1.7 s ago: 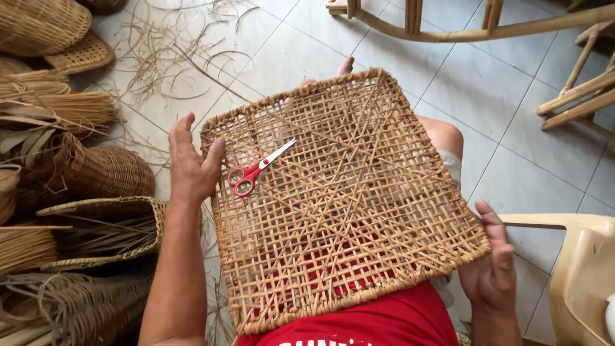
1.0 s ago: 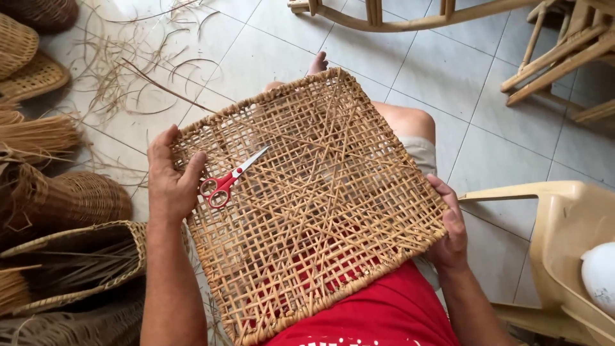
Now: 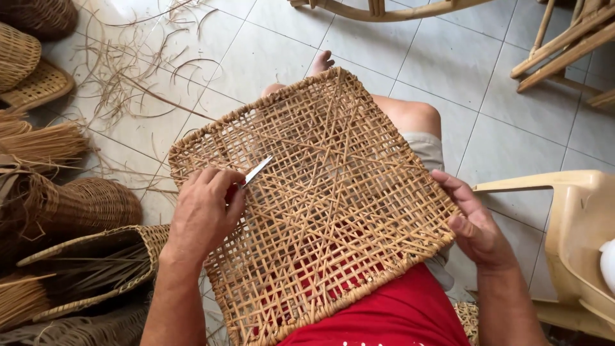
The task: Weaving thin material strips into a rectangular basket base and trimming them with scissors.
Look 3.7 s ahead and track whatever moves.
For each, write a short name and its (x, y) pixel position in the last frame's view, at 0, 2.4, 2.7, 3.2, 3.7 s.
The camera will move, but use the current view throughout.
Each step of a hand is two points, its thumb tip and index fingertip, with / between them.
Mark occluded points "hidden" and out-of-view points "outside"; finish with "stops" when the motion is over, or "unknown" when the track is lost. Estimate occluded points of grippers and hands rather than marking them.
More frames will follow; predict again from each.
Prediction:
rectangular woven rattan panel: (307, 204) (319, 203) (321, 203) (321, 100) (360, 145)
left hand: (245, 192)/(243, 181) (170, 136)/(147, 124) (223, 115)/(220, 124) outside (323, 48)/(300, 70)
right hand: (451, 221)/(433, 176) (544, 190)/(554, 178) (423, 138)/(414, 130) (456, 72)/(489, 5) (600, 155)/outside

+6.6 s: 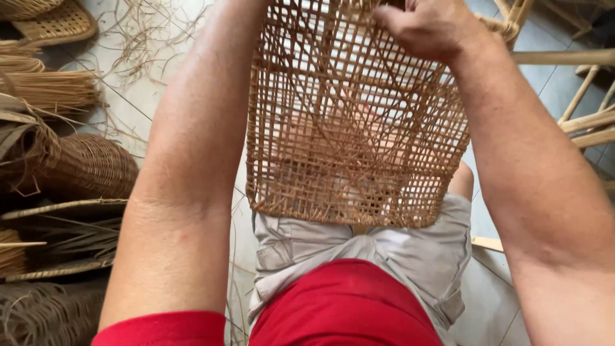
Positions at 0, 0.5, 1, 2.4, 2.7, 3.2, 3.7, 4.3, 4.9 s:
rectangular woven rattan panel: (356, 117) (354, 124) (361, 128) outside outside (420, 344) (432, 337) (334, 189) (315, 158)
thin rattan strip: hidden outside outside outside outside outside outside (321, 256) (301, 235)
right hand: (376, 9)/(381, 20) (355, 17)/(351, 6) (356, 26)/outside outside outside outside outside (348, 299)/(340, 291) (327, 254)/(321, 256)

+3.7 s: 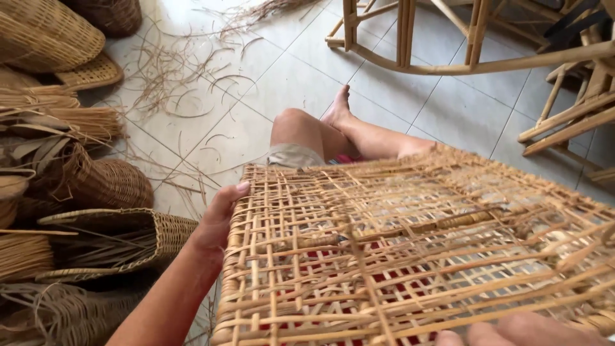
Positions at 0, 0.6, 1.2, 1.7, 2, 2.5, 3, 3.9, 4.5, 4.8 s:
rectangular woven rattan panel: (408, 245) (326, 159) (311, 144) (308, 143) (304, 143) (315, 141) (306, 141) stops
thin rattan strip: (367, 279) (317, 206) (301, 202) stops
left hand: (245, 182)/(282, 187) (232, 166)/(244, 139) (227, 175)/(206, 163) (292, 187)/(288, 179) (291, 183)/(288, 184) (287, 178)/(286, 181) (290, 184)/(283, 186) (282, 191)/(280, 191) stops
right hand: (377, 334)/(373, 320) (342, 238)/(335, 234) (325, 216)/(320, 219) (325, 210)/(321, 218) (330, 214)/(318, 211) (339, 224)/(331, 200) (318, 219)/(318, 210) (318, 219)/(320, 215) (363, 195)/(380, 176) (332, 213)/(330, 209)

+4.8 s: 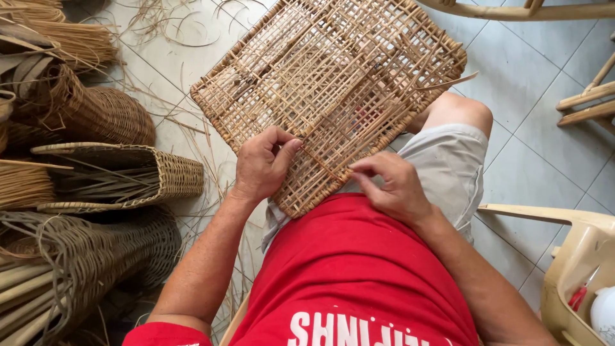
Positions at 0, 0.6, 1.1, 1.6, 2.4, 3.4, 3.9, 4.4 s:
rectangular woven rattan panel: (325, 86) (316, 88) (311, 86) (309, 89) (310, 87) (317, 89) (329, 91) (325, 92)
thin rattan strip: (319, 161) (319, 162) (328, 166) (340, 154) (335, 160) (316, 172) (314, 162) (324, 172)
left hand: (297, 140)/(295, 140) (303, 144)/(302, 146) (318, 172)/(306, 160) (322, 176)/(319, 181) (337, 170)/(328, 169) (332, 169)/(327, 171) (329, 167)/(329, 166) (318, 161)/(320, 154)
right hand: (349, 174)/(347, 169) (331, 179)/(334, 176) (341, 169)/(340, 171) (340, 165)/(336, 168) (336, 163)/(334, 166) (343, 184)/(342, 168) (332, 181)/(334, 169) (336, 180)/(335, 168)

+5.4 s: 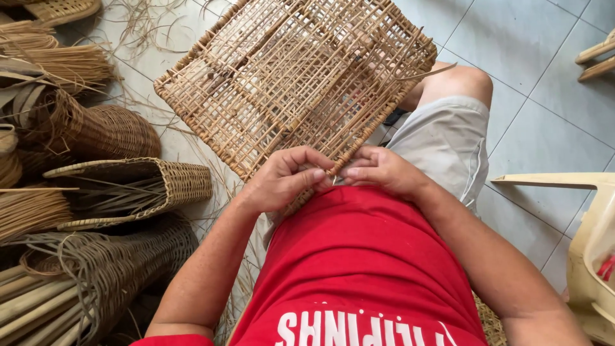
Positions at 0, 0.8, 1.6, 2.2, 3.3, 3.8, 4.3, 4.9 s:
thin rattan strip: (333, 179) (340, 175) (341, 165) (340, 162) (338, 158) (336, 158) (331, 163) (326, 165)
left hand: (323, 175)/(333, 165) (329, 160)/(335, 148) (328, 169)/(321, 162) (326, 165)/(318, 163) (322, 159)/(327, 159) (322, 157)/(323, 162) (316, 161)/(318, 159) (316, 166)/(310, 163)
right hand: (344, 169)/(341, 160) (347, 175)/(341, 180) (352, 171)/(352, 176) (349, 168)/(351, 175) (345, 162)/(347, 168) (341, 165)/(344, 169) (334, 167)/(334, 169) (334, 169)/(341, 174)

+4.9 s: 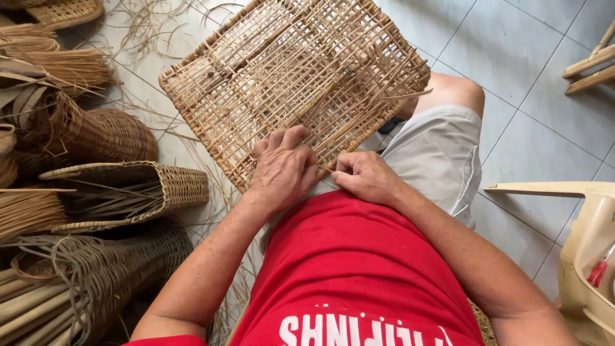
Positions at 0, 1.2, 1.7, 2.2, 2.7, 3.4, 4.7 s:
thin rattan strip: (326, 170) (323, 167) (323, 168) (324, 169) (324, 170) (312, 159) (305, 150)
left hand: (316, 171)/(310, 168) (311, 164)/(316, 163) (311, 163)/(313, 168) (314, 162)/(312, 169) (315, 162)/(310, 169) (297, 153)/(293, 153) (295, 152)/(291, 153)
right hand: (333, 175)/(340, 180) (329, 168)/(334, 173) (330, 172)/(336, 176) (327, 172)/(334, 177) (329, 174)/(335, 178) (325, 186)/(333, 171) (316, 159)/(311, 158)

